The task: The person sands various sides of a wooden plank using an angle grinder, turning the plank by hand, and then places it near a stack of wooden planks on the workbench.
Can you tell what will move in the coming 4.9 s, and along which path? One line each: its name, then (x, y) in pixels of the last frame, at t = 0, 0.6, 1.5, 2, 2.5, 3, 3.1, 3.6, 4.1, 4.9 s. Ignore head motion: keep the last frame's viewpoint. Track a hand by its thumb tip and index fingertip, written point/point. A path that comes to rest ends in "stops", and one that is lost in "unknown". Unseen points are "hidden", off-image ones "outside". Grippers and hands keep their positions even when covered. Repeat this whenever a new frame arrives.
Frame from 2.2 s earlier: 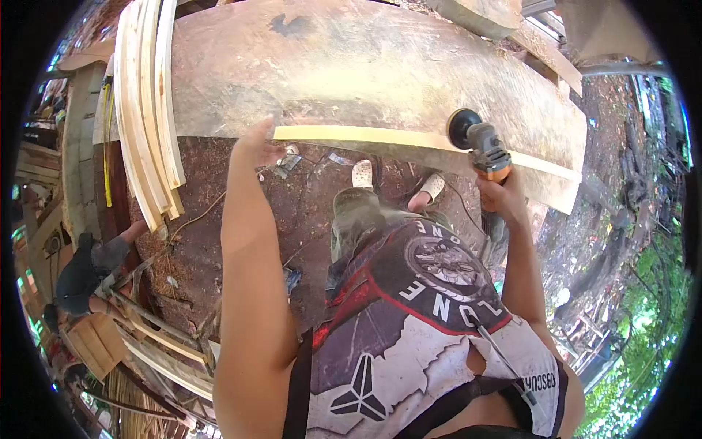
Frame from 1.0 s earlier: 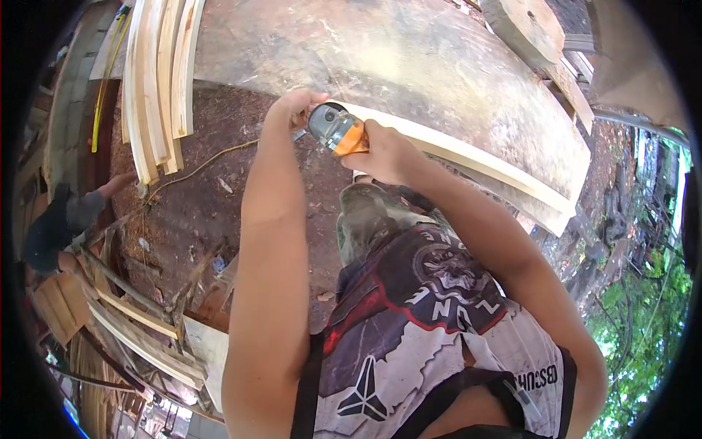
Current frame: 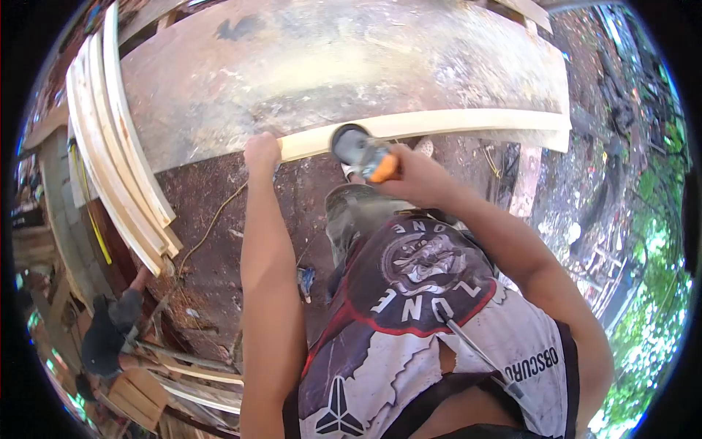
long pale wooden plank: (417, 122) (424, 121) (418, 135) (428, 132) (420, 118) (383, 118) (375, 124) (429, 109) (380, 104) (392, 107)
orange and black angle grinder: (373, 160) (427, 149) (578, 143) (587, 153) (547, 122) (373, 97) (342, 108) (267, 145) (434, 105) (459, 97)
left hand: (268, 143)/(266, 146) (266, 141)/(266, 144) (241, 138)/(243, 155) (250, 135)/(256, 142) (260, 139)/(269, 143) (256, 147)/(265, 138) (258, 151)/(263, 140) (252, 138)/(258, 126) (247, 128)/(256, 114) (239, 136)/(248, 123)
right hand: (378, 185)/(390, 161) (426, 171)/(435, 155) (571, 143)/(568, 145) (586, 148)/(582, 152) (544, 129)/(540, 130) (378, 131)/(375, 111) (347, 138)/(345, 118) (280, 174)/(279, 155) (437, 128)/(435, 112) (465, 119)/(460, 103)

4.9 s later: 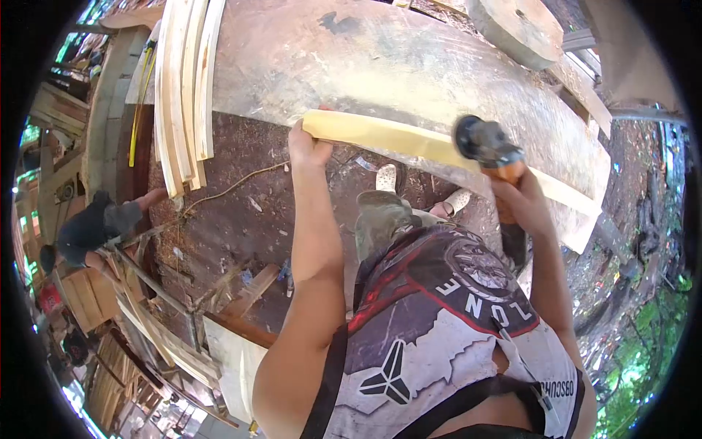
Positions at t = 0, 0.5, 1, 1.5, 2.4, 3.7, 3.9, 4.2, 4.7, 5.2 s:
long pale wooden plank: (441, 148) (474, 154) (485, 160) (453, 159) (462, 166) (479, 179) (467, 180) (461, 178) (454, 168) (459, 162)
orange and black angle grinder: (499, 159) (329, 120) (487, 169) (565, 207) (554, 238) (498, 212) (527, 208) (560, 202) (594, 188) (591, 233)
left hand: (304, 115)/(316, 108) (302, 112)/(318, 98) (330, 113)/(342, 106) (296, 122)/(306, 114) (335, 145)/(317, 138) (420, 208)/(398, 191) (415, 209)/(393, 191) (398, 208)/(379, 189) (379, 204)/(360, 188) (412, 206)/(391, 194)
right hand: (496, 180)/(498, 165) (328, 145)/(342, 135) (486, 189)/(486, 178) (558, 215)/(556, 212) (542, 249)/(545, 238) (494, 230)/(503, 223) (520, 226)/(528, 216) (552, 211)/(556, 203) (588, 191)/(585, 194) (589, 231)/(583, 230)

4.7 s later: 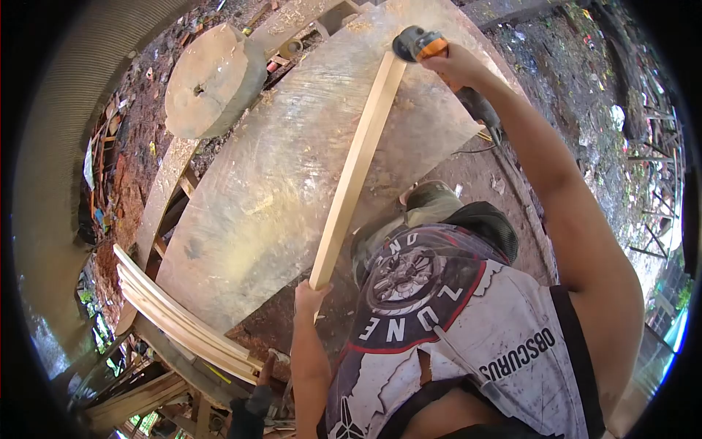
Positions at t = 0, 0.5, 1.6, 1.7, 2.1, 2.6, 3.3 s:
long pale wooden plank: (348, 192) (337, 196) (333, 234) (332, 255) (308, 281) (256, 307) (208, 289)
orange and black angle grinder: (428, 47) (485, 81) (430, 84) (422, 87) (386, 108) (322, 176) (287, 184)
left hand: (331, 285)/(316, 286) (344, 267)/(330, 271) (353, 272)/(350, 270) (354, 281)/(353, 278) (333, 293)/(331, 296) (273, 311)/(273, 308) (218, 283)/(222, 285)
right hand: (425, 63)/(432, 64) (479, 85)/(476, 90) (429, 91)/(426, 96) (420, 92)/(417, 97) (381, 105)/(379, 111) (317, 174)/(320, 177) (289, 185)/(285, 187)

